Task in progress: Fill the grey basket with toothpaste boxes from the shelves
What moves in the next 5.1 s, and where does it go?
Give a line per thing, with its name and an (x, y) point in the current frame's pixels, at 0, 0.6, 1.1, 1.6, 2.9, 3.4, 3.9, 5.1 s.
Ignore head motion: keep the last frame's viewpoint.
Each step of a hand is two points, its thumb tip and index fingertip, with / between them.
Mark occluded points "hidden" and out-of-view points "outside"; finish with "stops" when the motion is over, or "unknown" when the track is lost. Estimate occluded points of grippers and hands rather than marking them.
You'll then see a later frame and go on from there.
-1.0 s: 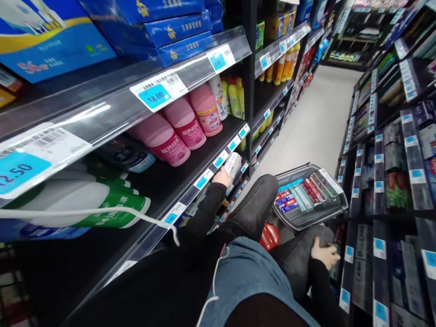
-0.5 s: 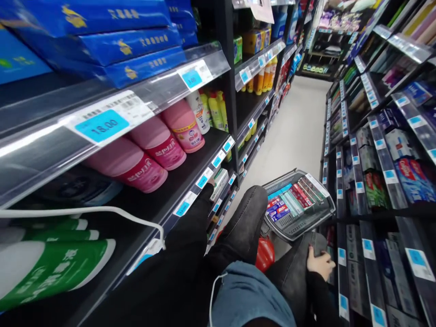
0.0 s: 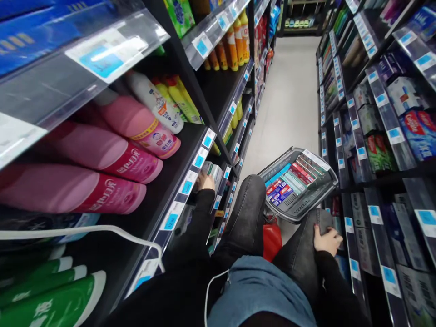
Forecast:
blue and red Crest toothpaste box: (283, 197) (283, 197) (283, 197) (283, 197) (301, 162) (298, 159) (298, 159) (292, 170)
left hand: (212, 174)/(205, 169) (290, 164)/(287, 161) (288, 177)/(286, 174) (288, 178)/(287, 175) (284, 173)/(281, 172) (275, 170)/(270, 169) (276, 171)/(272, 168) (280, 172)/(276, 170)
right hand: (316, 224)/(328, 228) (283, 206)/(282, 205) unknown

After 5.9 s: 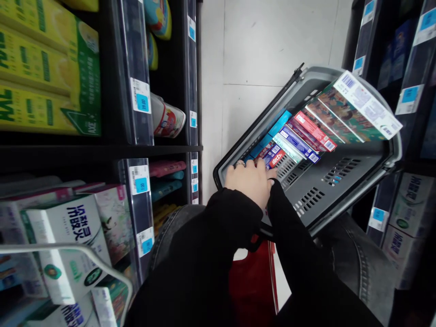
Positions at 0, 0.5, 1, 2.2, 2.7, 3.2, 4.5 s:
blue and red Crest toothpaste box: (275, 160) (280, 171) (285, 182) (303, 146) (302, 142) (302, 142) hidden
blue and red Crest toothpaste box: (268, 153) (268, 153) (268, 153) (268, 153) (268, 153) (278, 175) (308, 135)

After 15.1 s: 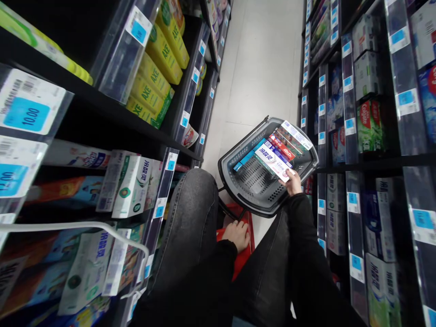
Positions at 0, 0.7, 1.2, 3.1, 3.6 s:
white and pink floral toothpaste box: (275, 163) (283, 161) (328, 166) (249, 166) (249, 166)
green illustrated toothpaste box: (288, 144) (288, 144) (288, 144) (288, 144) (291, 135)
right hand: (286, 169)/(288, 170) (299, 167)/(295, 167) (300, 173)/(300, 173) unknown

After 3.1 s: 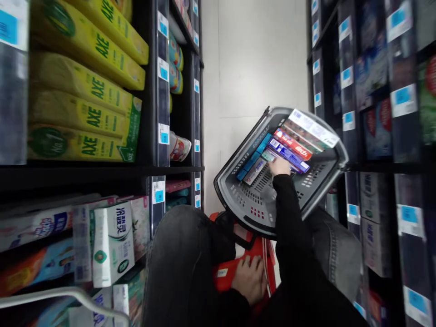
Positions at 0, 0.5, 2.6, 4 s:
green illustrated toothpaste box: (304, 137) (306, 128) (263, 177) (263, 177)

